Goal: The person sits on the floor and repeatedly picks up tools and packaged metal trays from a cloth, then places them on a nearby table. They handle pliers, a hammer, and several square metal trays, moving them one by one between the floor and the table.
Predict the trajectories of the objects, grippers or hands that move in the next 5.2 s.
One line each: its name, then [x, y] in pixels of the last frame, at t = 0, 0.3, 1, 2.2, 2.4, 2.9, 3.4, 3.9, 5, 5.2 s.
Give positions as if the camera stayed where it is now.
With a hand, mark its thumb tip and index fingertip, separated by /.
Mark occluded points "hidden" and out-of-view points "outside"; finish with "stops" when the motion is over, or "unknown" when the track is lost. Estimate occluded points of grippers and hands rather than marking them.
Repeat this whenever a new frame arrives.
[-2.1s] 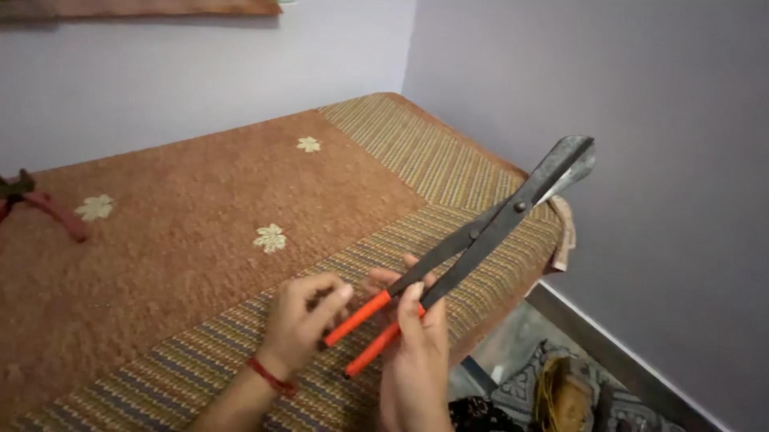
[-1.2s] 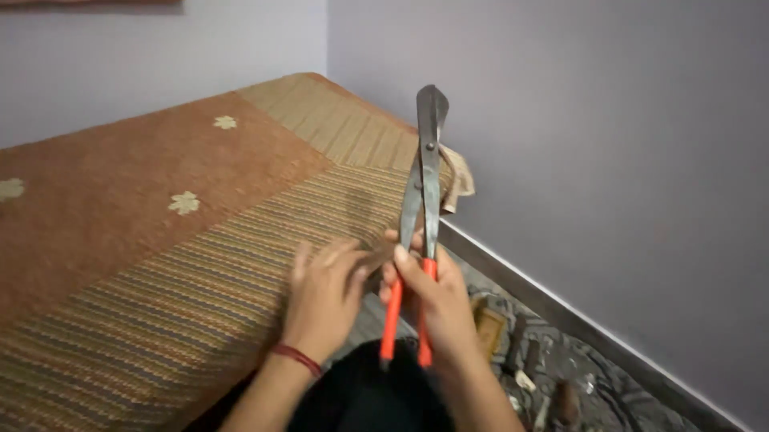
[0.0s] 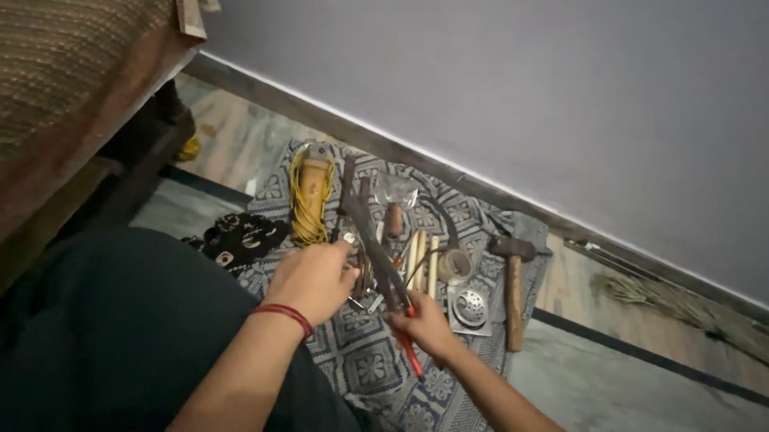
long metal snips with orange handles: [384, 278] [380, 319] [400, 335] hidden hidden hidden hidden hidden hidden hidden
left hand: [357, 271]/[348, 257] [351, 274]/[341, 266] [353, 295]/[343, 284] [266, 294]/[234, 236] [227, 341]/[187, 279] outside outside unknown
right hand: [387, 318]/[391, 310] [403, 342]/[394, 330] [425, 344]/[415, 324] [307, 238]/[305, 203] [219, 238]/[208, 195] outside outside outside outside outside

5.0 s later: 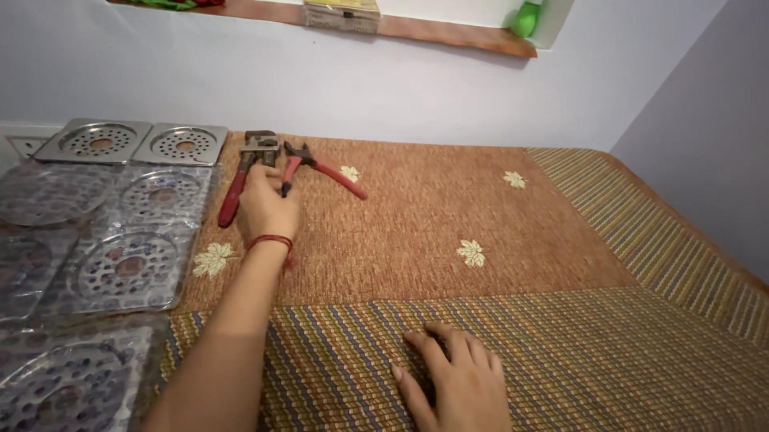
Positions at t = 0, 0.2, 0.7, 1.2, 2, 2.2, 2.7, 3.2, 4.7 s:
red-handled pliers: [310, 168] [313, 171] [389, 222] [543, 284] [718, 347] outside outside outside outside
left hand: [292, 192]/[277, 179] [287, 166]/[281, 157] [389, 162]/[388, 160] [551, 326]/[546, 313] [541, 374]/[557, 338] [516, 350]/[515, 309] outside outside outside
right hand: [401, 372]/[412, 330] [402, 372]/[415, 327] [453, 336]/[451, 299] [584, 315]/[480, 304] [615, 326]/[630, 297] [682, 341]/[732, 303] outside outside outside

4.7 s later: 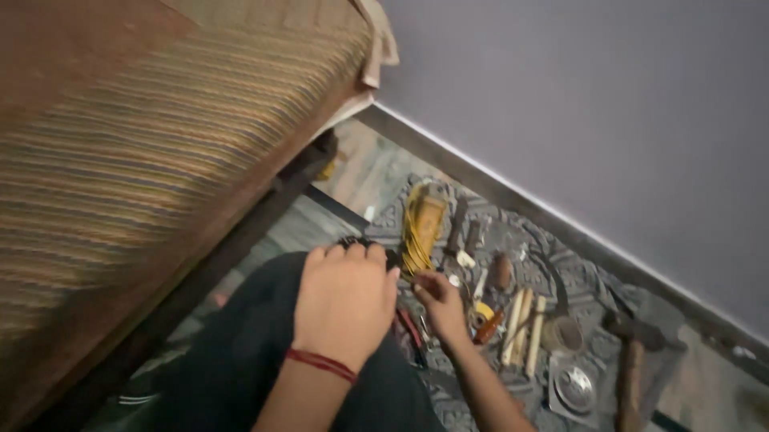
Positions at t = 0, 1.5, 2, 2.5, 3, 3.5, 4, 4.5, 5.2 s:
pipe wrench with dark red handle: outside outside outside outside outside outside outside outside [196, 8]
left hand: [396, 272]/[377, 267] outside outside outside outside outside outside [70, 170]/[104, 184] [226, 208]/[221, 180]
right hand: [416, 287]/[416, 273] [66, 303]/[14, 267] [41, 303]/[20, 270] [81, 294]/[70, 266] [106, 291]/[95, 266] [96, 303]/[75, 269] [131, 197]/[125, 173] [119, 155]/[101, 149] [247, 81]/[226, 91]

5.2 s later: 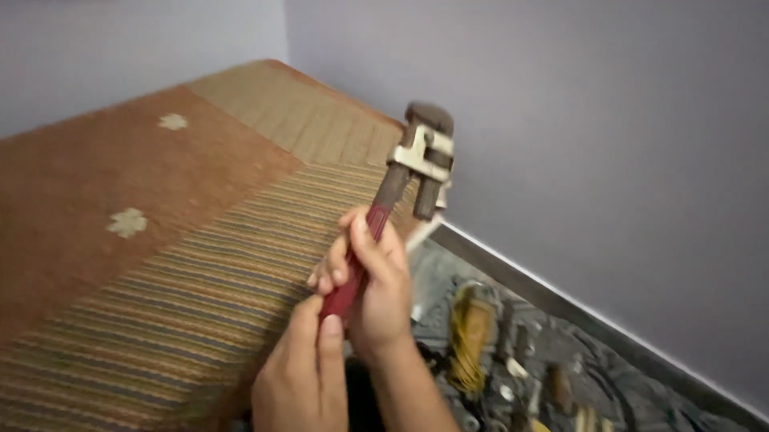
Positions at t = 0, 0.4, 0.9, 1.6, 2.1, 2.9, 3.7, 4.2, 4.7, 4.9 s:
pipe wrench with dark red handle: [384, 206] [508, 299] outside outside outside outside stops
left hand: [328, 317]/[323, 289] [460, 404]/[451, 361] [457, 414]/[436, 394] [465, 404]/[438, 399] [470, 406]/[445, 397] [474, 409]/[450, 404] outside outside outside outside
right hand: [364, 218]/[345, 223] [474, 308]/[466, 320] outside outside outside outside [380, 360]/[368, 328] [73, 430]/[58, 413] [114, 430]/[102, 409] [118, 427]/[101, 412]

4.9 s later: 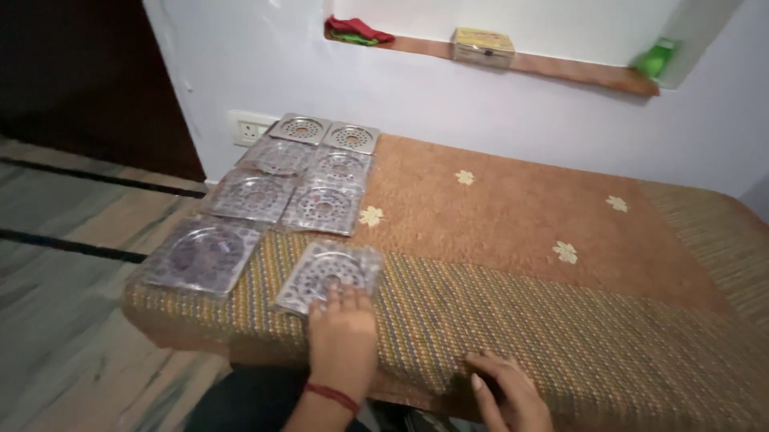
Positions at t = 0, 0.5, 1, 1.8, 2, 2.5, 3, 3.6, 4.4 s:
square metal drain cover in plastic wrap: [330, 280] [475, 348] [524, 391] outside outside hidden outside outside outside
left hand: [361, 323]/[358, 289] [478, 408]/[487, 382] outside/[519, 427] outside outside outside outside outside outside
right hand: [477, 375]/[473, 356] [543, 381]/[569, 355] [567, 413]/[556, 385] outside outside outside outside outside outside

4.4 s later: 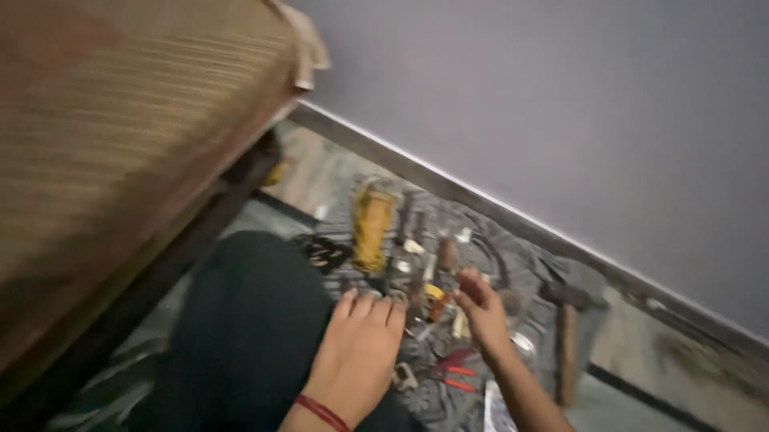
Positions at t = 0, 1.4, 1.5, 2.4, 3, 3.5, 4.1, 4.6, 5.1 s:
square metal drain cover in plastic wrap: hidden hidden hidden outside outside [35, 238] [336, 200] [469, 291] [506, 334]
right hand: [456, 291]/[456, 271] [72, 342]/[29, 294] [53, 341]/[23, 294] [10, 377]/outside outside [140, 271]/[142, 236] [370, 241]/[372, 219] [474, 305]/[479, 306] [512, 343]/[518, 343]

